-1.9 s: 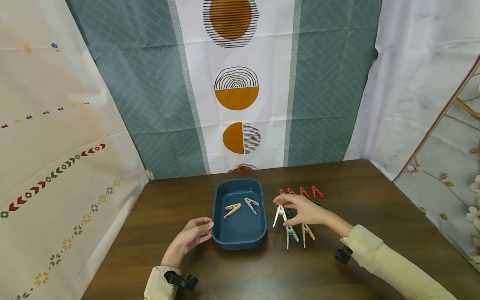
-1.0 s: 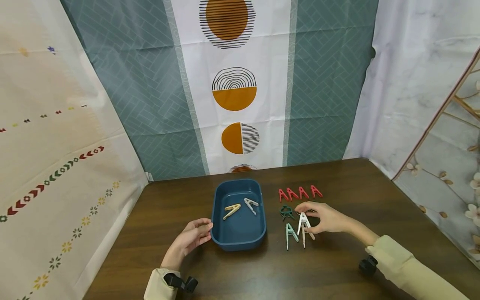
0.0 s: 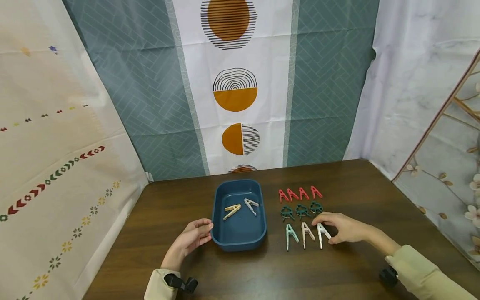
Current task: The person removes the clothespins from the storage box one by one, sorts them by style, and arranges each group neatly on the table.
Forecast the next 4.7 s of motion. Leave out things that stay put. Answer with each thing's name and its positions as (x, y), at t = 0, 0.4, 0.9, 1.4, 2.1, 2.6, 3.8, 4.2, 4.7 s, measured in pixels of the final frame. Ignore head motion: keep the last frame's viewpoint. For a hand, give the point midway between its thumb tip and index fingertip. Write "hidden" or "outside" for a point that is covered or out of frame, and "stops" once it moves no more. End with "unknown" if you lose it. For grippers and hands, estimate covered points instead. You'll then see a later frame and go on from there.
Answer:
light gray clothespin: (251, 205) (251, 205) (251, 205) (251, 205) (251, 205) (251, 205) (251, 205) (251, 205) (242, 213)
right hand: (318, 234) (316, 232) (309, 226) (293, 217) (272, 206) (259, 203) (241, 204) (243, 206) (234, 212)

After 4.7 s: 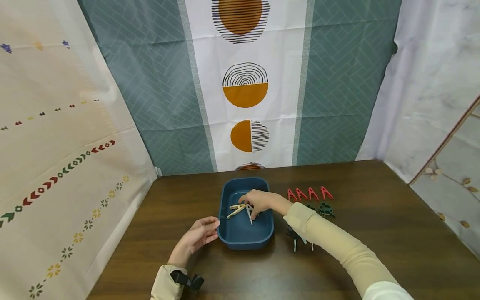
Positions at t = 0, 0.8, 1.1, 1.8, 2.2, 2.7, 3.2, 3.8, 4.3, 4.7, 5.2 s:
light gray clothespin: (250, 212) (245, 218) (244, 218) (247, 212) (249, 212) (260, 209) (271, 207) (287, 206) (300, 208) (311, 212) (325, 215)
right hand: (241, 211) (240, 218) (239, 217) (243, 211) (246, 210) (257, 207) (269, 206) (285, 204) (299, 206) (310, 209) (323, 213)

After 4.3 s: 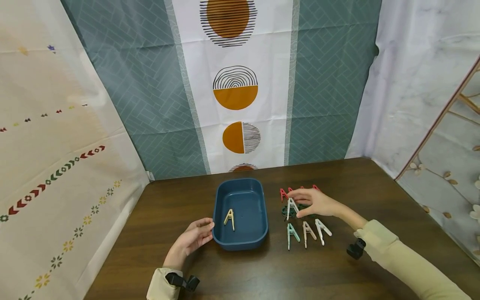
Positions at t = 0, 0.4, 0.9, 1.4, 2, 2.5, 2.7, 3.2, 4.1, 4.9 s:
light gray clothespin: (292, 207) (303, 210) (316, 212) (333, 218) (335, 227) stops
right hand: (291, 205) (302, 207) (314, 211) (331, 216) (334, 224) (332, 221) (330, 216) (312, 205) (283, 199) (267, 196)

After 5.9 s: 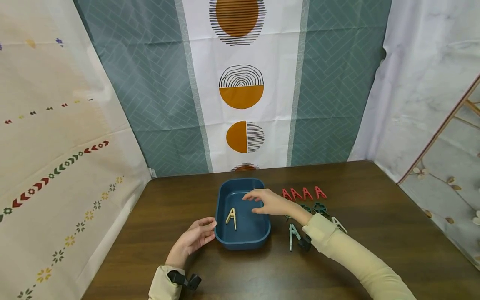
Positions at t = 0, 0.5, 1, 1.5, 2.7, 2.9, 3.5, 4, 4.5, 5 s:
pale yellow clothespin: (232, 217) (232, 217) (232, 217) (233, 216) (235, 219) (235, 219) (237, 214) (241, 209) (250, 206) (262, 204)
right hand: (245, 206) (237, 211) (231, 215) (229, 215) (234, 217) (232, 219) (233, 215) (238, 210) (247, 206) (260, 204)

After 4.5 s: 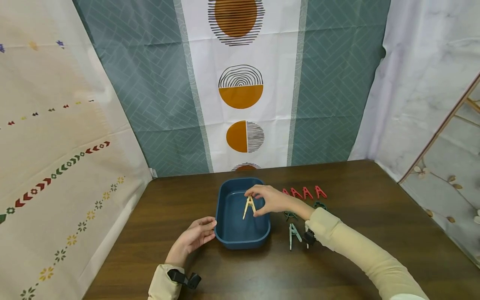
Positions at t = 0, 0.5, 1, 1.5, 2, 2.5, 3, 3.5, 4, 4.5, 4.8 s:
pale yellow clothespin: (249, 206) (261, 203) (274, 200) (285, 202) (294, 203) (306, 204) (314, 206) (325, 208) (338, 211) (349, 219) (350, 220)
right hand: (247, 206) (259, 203) (271, 200) (283, 202) (293, 201) (303, 202) (312, 204) (323, 206) (336, 210) (346, 216) (347, 219)

